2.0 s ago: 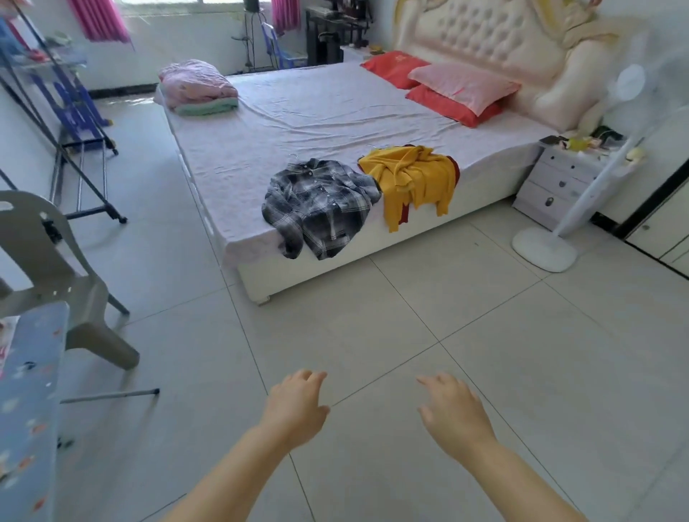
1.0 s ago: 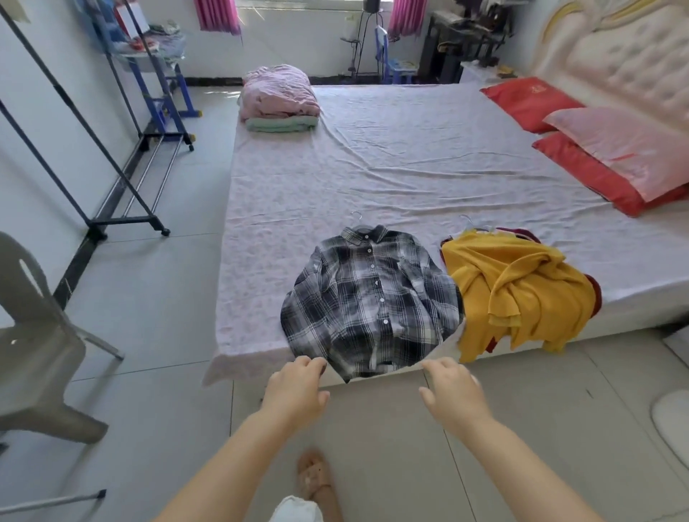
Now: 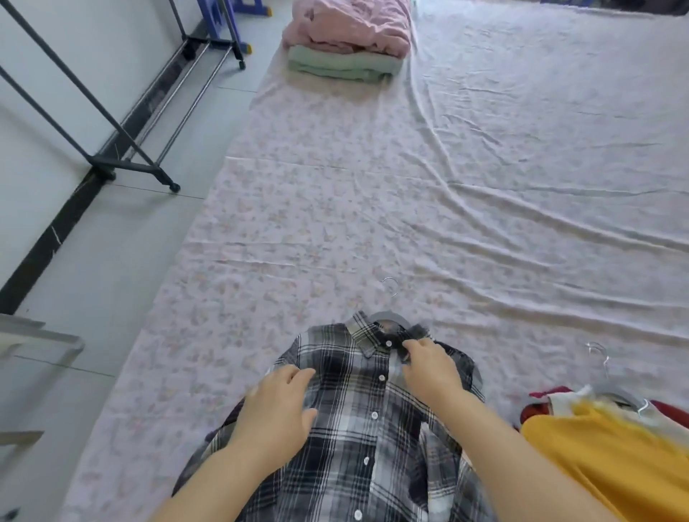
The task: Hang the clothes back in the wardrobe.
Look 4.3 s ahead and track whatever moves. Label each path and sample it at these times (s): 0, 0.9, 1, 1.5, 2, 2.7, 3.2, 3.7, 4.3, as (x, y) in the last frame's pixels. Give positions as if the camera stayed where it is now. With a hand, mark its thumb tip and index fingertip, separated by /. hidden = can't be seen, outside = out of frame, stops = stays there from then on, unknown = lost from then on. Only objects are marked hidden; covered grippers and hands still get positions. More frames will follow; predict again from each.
black and white plaid shirt on hanger: (361, 441) (361, 444) (357, 456) outside hidden hidden hidden hidden hidden
left hand: (318, 396)/(315, 357) (316, 378)/(309, 342) (308, 385)/(298, 342) unknown
right hand: (407, 357)/(404, 339) (378, 346)/(379, 342) (358, 365)/(359, 360) unknown

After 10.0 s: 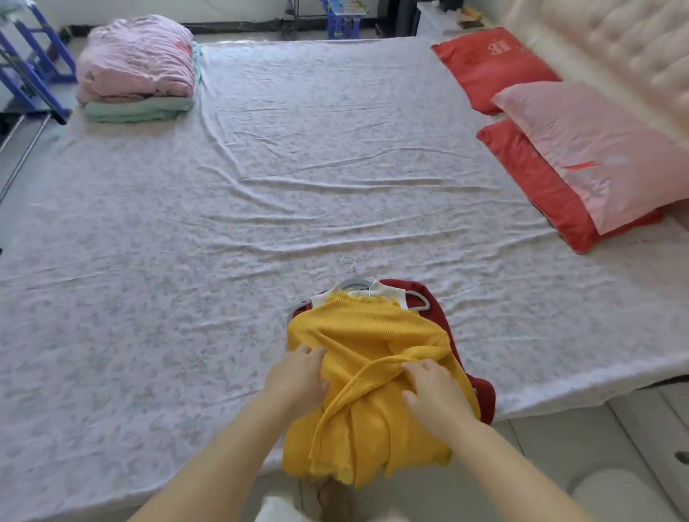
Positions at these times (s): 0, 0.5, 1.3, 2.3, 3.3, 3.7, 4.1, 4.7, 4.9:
yellow ribbed sweater on hanger: (371, 382) (371, 382) (371, 382) (374, 381) (373, 355) (362, 341) (307, 342) outside hidden
left hand: (331, 371)/(325, 337) (336, 330)/(326, 308) (348, 323)/(338, 308) (346, 346)/(336, 332) (335, 320)/(327, 304) (297, 285)/(286, 263) (212, 332)/(190, 306) unknown
right hand: (400, 383)/(400, 353) (385, 313)/(383, 297) (382, 309)/(384, 298) (387, 318)/(398, 308) (372, 281)/(368, 268) (355, 267)/(346, 250) (270, 267)/(247, 244) unknown

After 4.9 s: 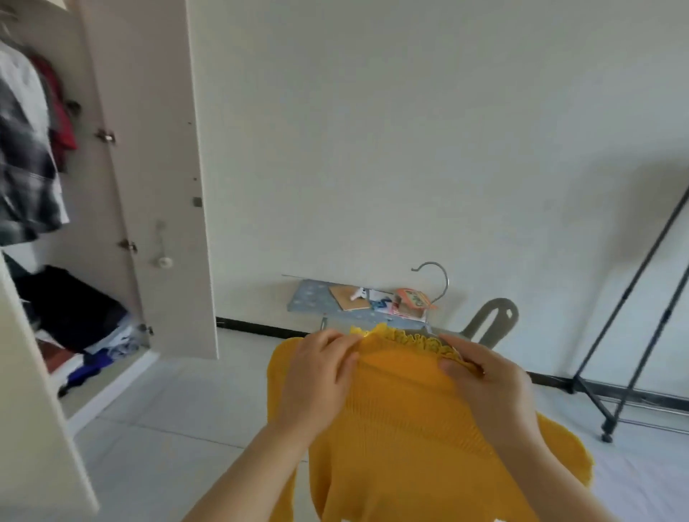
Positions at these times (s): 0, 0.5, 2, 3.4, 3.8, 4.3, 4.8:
yellow ribbed sweater on hanger: (398, 452) (236, 329) (53, 218) outside outside outside hidden
left hand: (356, 351)/(359, 333) (184, 265)/(186, 252) (9, 157)/(1, 146) outside outside outside outside
right hand: (440, 359)/(438, 334) (242, 253)/(236, 236) (48, 144)/(39, 134) outside outside outside outside

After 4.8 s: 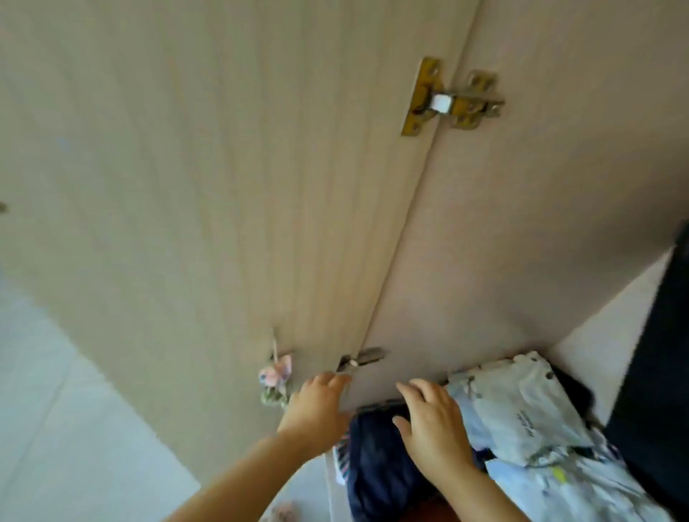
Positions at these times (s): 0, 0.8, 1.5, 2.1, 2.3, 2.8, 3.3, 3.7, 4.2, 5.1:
left hand: (350, 404)/(349, 364) outside outside outside outside outside outside outside outside outside
right hand: (390, 407)/(393, 372) outside outside outside outside outside outside outside outside outside

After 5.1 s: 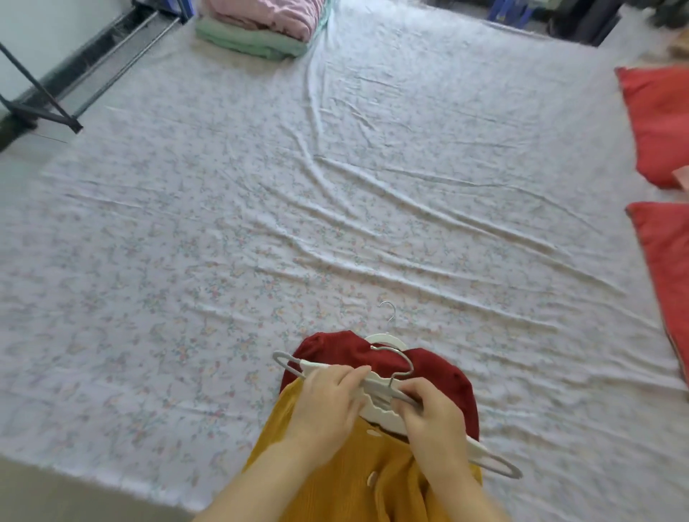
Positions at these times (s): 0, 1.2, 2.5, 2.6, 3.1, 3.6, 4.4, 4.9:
yellow and white buttoned top on hanger: (371, 468) outside hidden hidden hidden hidden hidden hidden

